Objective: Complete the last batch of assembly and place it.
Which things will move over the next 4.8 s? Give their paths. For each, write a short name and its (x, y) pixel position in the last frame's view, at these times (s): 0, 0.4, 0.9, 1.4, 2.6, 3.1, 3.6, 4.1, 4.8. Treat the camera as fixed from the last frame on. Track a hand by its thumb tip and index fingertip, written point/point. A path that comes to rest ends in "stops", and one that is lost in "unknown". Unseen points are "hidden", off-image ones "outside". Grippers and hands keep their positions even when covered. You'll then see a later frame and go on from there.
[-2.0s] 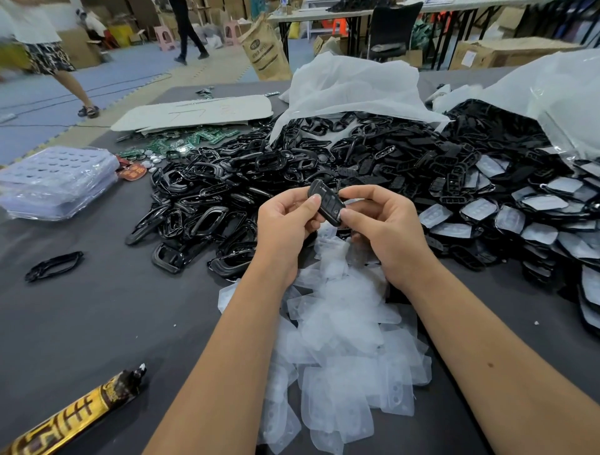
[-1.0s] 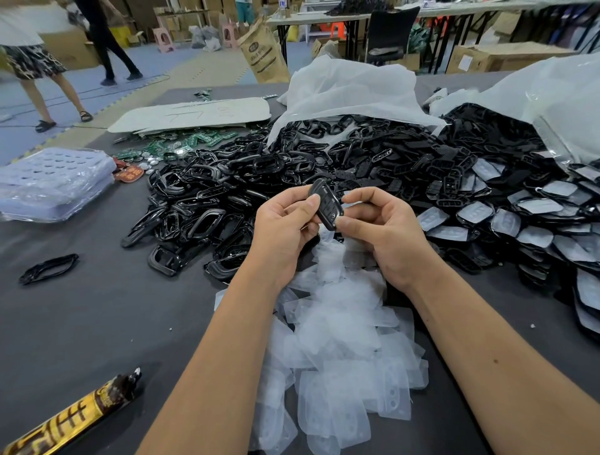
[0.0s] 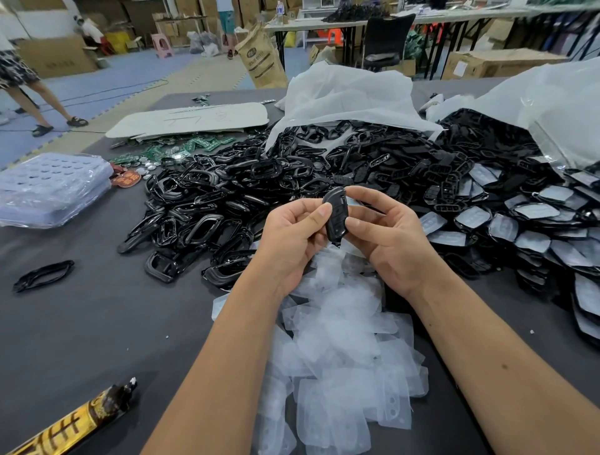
black key fob shell: (336, 215) (333, 215) (331, 216) (407, 200) hidden hidden hidden hidden hidden
black key fob frame: hidden hidden hidden hidden hidden (267, 224) (278, 212) (305, 200) (309, 207)
black button insert: hidden hidden hidden hidden hidden (331, 199) (327, 221) (327, 218) (335, 213)
left hand: (327, 209)/(335, 209) (323, 208)/(332, 208) (321, 212)/(324, 205) (396, 214)/(407, 195) (348, 211)/(360, 207) (261, 229)/(263, 216) (271, 217)/(276, 211) (289, 193)/(306, 198) (306, 212)/(319, 189)
right hand: (347, 226)/(343, 192) (345, 225)/(345, 195) (339, 229)/(342, 203) (434, 208)/(411, 188) (408, 196)/(388, 195) (333, 206)/(328, 197) (337, 225)/(335, 216) (335, 219)/(334, 208) (341, 216)/(339, 203)

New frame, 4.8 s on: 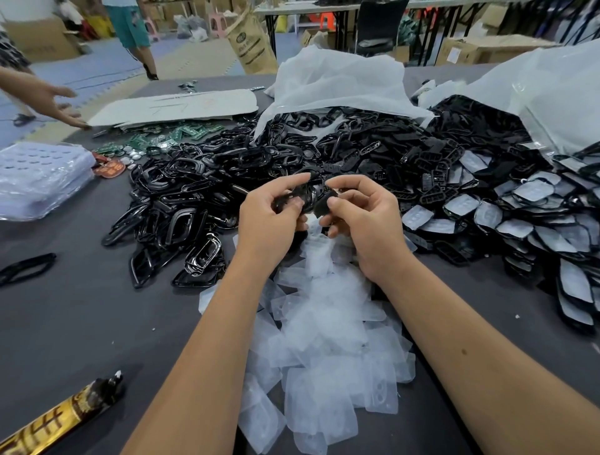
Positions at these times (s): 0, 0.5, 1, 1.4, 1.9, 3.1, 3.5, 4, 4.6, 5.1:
black key fob frame: (298, 196) (309, 221) (313, 215) (307, 206) (309, 208) (316, 203) (315, 208) (312, 209) (296, 202) (294, 200)
black button insert: (324, 202) (318, 195) (316, 193) (310, 202) (310, 207) (316, 202) (315, 206) (312, 207) (298, 202) (295, 200)
left hand: (294, 202)/(308, 177) (307, 204)/(302, 200) (295, 192)/(298, 193) (293, 201)/(290, 203) (293, 199)/(298, 201) (306, 200)/(303, 195) (306, 209)/(304, 203) (306, 210)/(301, 202) (290, 206)/(284, 199) (289, 203)/(283, 197)
right hand: (330, 205)/(328, 191) (327, 200)/(331, 196) (328, 196)/(332, 198) (321, 203)/(325, 205) (321, 206)/(320, 207) (321, 204)/(328, 203) (318, 212)/(329, 212) (322, 216)/(324, 212) (294, 235)/(323, 225) (321, 210)/(334, 218)

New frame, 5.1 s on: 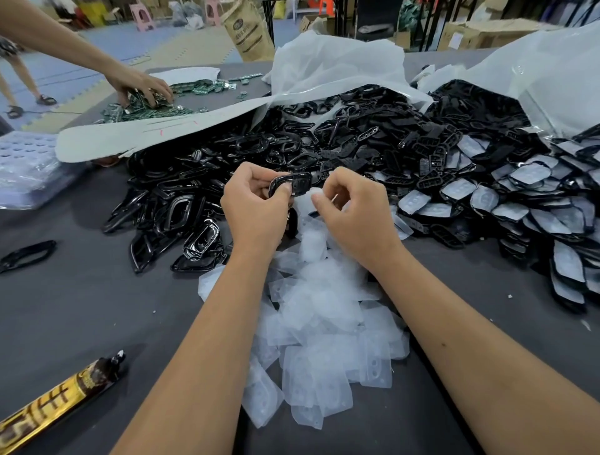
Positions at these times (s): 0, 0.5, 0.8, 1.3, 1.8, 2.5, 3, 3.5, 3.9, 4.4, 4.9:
black key fob frame: (291, 185) (294, 188) (295, 186) (302, 177) (288, 191) (308, 181) (312, 186) (310, 190) (317, 192) stops
black button insert: (292, 185) (295, 188) (299, 184) (304, 177) (306, 179) (309, 181) (313, 186) hidden hidden hidden hidden
translucent silicone pad: (314, 197) (329, 186) (328, 185) (313, 204) (337, 177) (337, 175) (338, 184) (331, 188) (321, 190) (321, 192) (320, 195)
left hand: (286, 188)/(280, 182) (291, 190)/(293, 176) (295, 189)/(298, 177) (296, 182)/(295, 170) (290, 193)/(296, 187) (299, 190)/(299, 179) (305, 197)/(305, 184) (292, 188)/(309, 182) (293, 190)/(317, 182) (313, 199)/(316, 184) (312, 197)/(314, 187)
right hand: (318, 194)/(331, 202) (332, 188)/(344, 170) (325, 188)/(341, 183) (330, 207)/(316, 211) (338, 179)/(338, 193) (351, 156)/(346, 173) (345, 178)/(346, 175) (340, 175)/(341, 178) (333, 182)/(338, 188) (333, 180)/(340, 193) (326, 183)/(339, 196)

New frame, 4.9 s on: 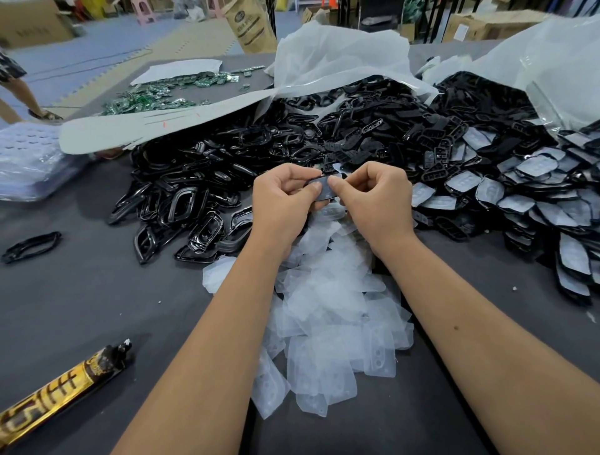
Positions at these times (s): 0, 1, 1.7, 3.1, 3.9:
black key fob frame: (324, 187) (327, 186) (325, 186) (323, 186) (321, 167)
right hand: (330, 175)/(344, 189) (337, 180)/(335, 179) (339, 176)/(333, 176) stops

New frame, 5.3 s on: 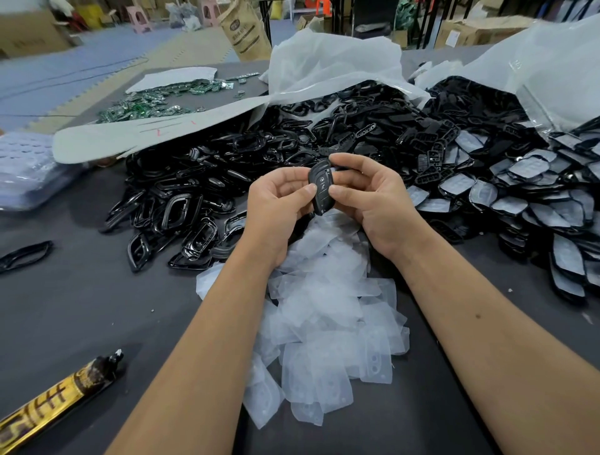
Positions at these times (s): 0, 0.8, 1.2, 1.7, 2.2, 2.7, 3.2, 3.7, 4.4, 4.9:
black key fob frame: (322, 186) (321, 187) (323, 188) (459, 155) hidden hidden hidden hidden hidden hidden
black key fob frame: hidden hidden hidden hidden hidden hidden hidden (259, 212) (261, 250) (261, 250)
black button insert: hidden hidden hidden hidden hidden hidden (370, 153) (297, 196) (309, 182) (313, 177)
left hand: (311, 190)/(312, 177) (311, 190)/(316, 188) (311, 189)/(320, 188) (432, 162)/(451, 150) (512, 161)/(534, 150) (363, 175)/(360, 166) (330, 183)/(337, 167) (248, 219)/(243, 205) (260, 173)/(262, 174) (281, 218)/(262, 211)
right hand: (329, 193)/(330, 164) (327, 185)/(332, 163) (329, 187)/(332, 164) (469, 162)/(466, 152) (576, 163)/(541, 158) (411, 175)/(396, 167) (368, 154)/(366, 149) (306, 192)/(297, 185) (316, 186)/(319, 184) (320, 182)/(326, 184)

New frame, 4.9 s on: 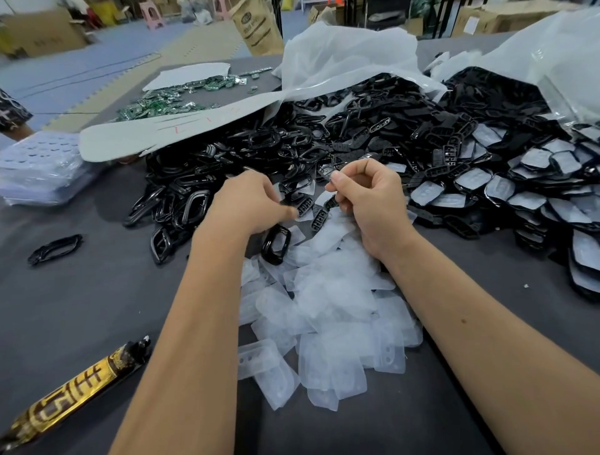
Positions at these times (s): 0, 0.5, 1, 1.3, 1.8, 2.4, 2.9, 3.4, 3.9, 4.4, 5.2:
black key fob frame: (276, 244) (285, 193) (318, 180) (326, 189) (322, 189) (308, 179) (325, 176) (323, 174) (319, 179) (321, 180) (325, 183)
black button insert: (328, 173) (328, 170) (345, 168) (342, 165) (347, 169) (350, 169) (334, 175) (329, 172) (321, 179) stops
left hand: (296, 212)/(278, 206) (274, 170)/(280, 187) (308, 185)/(304, 175) (326, 193)/(332, 166) (320, 184)/(311, 172) (307, 182)/(298, 183) (305, 186)/(311, 170) (304, 189)/(310, 172) (302, 184)/(312, 169) (318, 185)/(320, 171) (318, 188)/(319, 174)
right hand: (334, 177)/(341, 179) (335, 175)/(339, 178) (341, 175)/(350, 174) (346, 173)/(355, 174) (352, 169)/(364, 169) (351, 175)/(368, 176) (335, 176)/(350, 169) (349, 165)/(357, 172) (335, 179)/(335, 181) (332, 177)/(336, 181) (328, 179)/(352, 181)

